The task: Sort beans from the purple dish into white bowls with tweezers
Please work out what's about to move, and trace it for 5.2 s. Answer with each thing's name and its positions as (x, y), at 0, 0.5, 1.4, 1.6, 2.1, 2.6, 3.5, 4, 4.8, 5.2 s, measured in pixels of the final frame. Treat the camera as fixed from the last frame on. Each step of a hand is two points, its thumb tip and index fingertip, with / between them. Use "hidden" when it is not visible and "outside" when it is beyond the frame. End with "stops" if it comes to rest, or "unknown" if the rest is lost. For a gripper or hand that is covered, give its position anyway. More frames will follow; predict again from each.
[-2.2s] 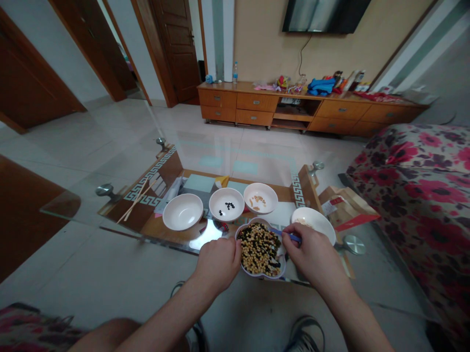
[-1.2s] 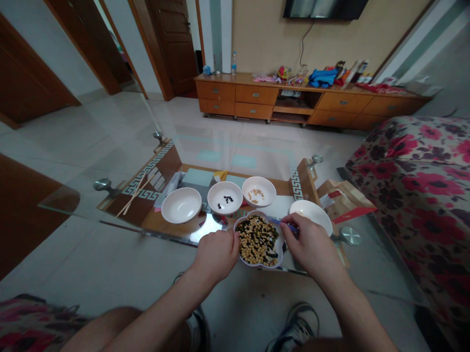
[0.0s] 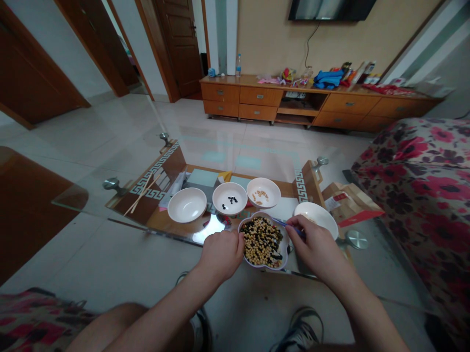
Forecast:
purple tweezers: (288, 225) (290, 226) (285, 238) (281, 239) (276, 233) (282, 230) (275, 236) (274, 236) (274, 235) (282, 219)
right hand: (288, 226)/(286, 229) (290, 226)/(288, 228) (285, 237)/(282, 240) (282, 239)/(279, 243) (275, 234)/(270, 233) (280, 231)/(278, 232) (274, 235)/(269, 236) (275, 236)/(270, 237) (275, 236)/(270, 238) (280, 218)/(276, 219)

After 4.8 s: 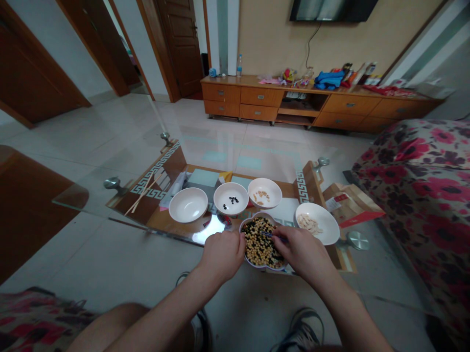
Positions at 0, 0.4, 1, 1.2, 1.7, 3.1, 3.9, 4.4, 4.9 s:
purple tweezers: (275, 236) (284, 220) (288, 213) (289, 223) (287, 235) (285, 233) (286, 208) (290, 222) (280, 235)
right hand: (276, 236)/(272, 238) (281, 218)/(277, 220) (287, 214)/(284, 214) (287, 223)/(284, 223) (288, 235)/(284, 235) (287, 234)/(282, 235) (285, 210)/(281, 207) (290, 223)/(285, 222) (282, 236)/(277, 237)

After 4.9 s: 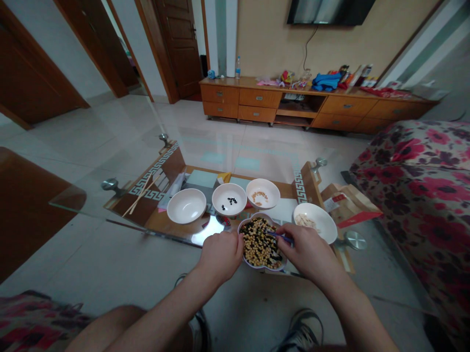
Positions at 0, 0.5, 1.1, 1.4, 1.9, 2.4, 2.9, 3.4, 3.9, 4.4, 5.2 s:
purple tweezers: (278, 236) (272, 235) (270, 234) (269, 235) (270, 231) (281, 208) (266, 207) (268, 211) (275, 216) (284, 220) (282, 222)
white bowl with yellow beans: (263, 194) (263, 194) (263, 194) (263, 194) (263, 194) (263, 194) (263, 194) (265, 196) (274, 200) (283, 204) (284, 205)
right hand: (280, 236)/(275, 237) (273, 237)/(267, 236) (271, 236)/(266, 236) (271, 237)/(265, 237) (271, 233)/(266, 232) (281, 211)/(278, 209) (269, 209)/(266, 206) (271, 212)/(268, 213) (279, 218)/(277, 219) (288, 221)/(286, 225) (288, 227)/(284, 228)

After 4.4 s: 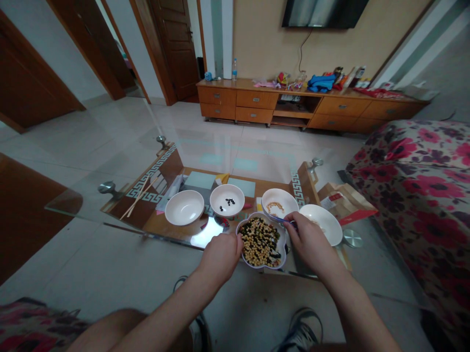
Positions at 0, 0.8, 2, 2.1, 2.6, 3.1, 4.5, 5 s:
purple tweezers: (281, 220) (280, 222) (280, 246) (280, 246) (280, 247) (280, 247) (295, 225) (299, 221)
right hand: (285, 221)/(284, 225) (285, 226)/(282, 227) (282, 247)/(283, 252) (283, 248)/(283, 252) (283, 248)/(282, 253) (283, 249)/(282, 254) (293, 225)/(292, 229) (299, 221)/(299, 224)

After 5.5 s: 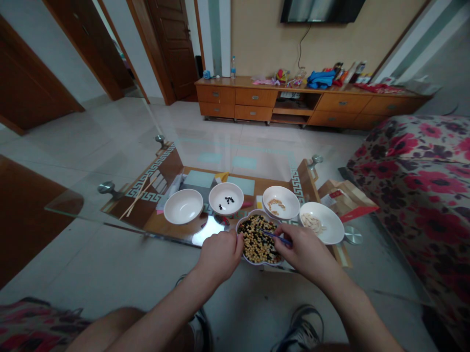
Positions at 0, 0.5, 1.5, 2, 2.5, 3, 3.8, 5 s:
purple tweezers: (276, 237) (275, 248) (274, 250) (274, 250) (289, 224) (300, 218) (275, 242) (273, 254)
right hand: (276, 238)/(274, 239) (276, 249)/(274, 253) (276, 251)/(273, 256) (275, 251)/(274, 257) (287, 226)/(286, 226) (300, 219)/(300, 220) (274, 243)/(271, 247) (276, 255)/(272, 261)

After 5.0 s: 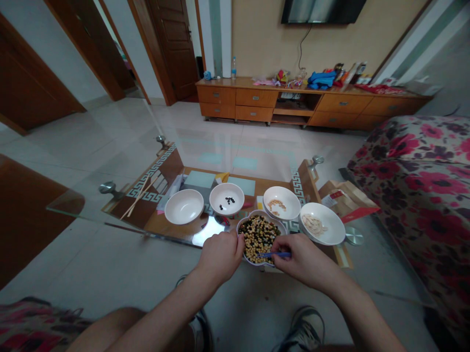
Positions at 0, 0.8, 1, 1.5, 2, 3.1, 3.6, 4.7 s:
purple tweezers: (274, 254) (291, 224) (299, 219) (303, 218) (276, 240) (271, 255) stops
right hand: (277, 256)/(273, 262) (289, 225)/(287, 227) (298, 220)/(298, 222) (302, 218)/(301, 221) (275, 241)/(272, 245) (273, 257)/(270, 263) stops

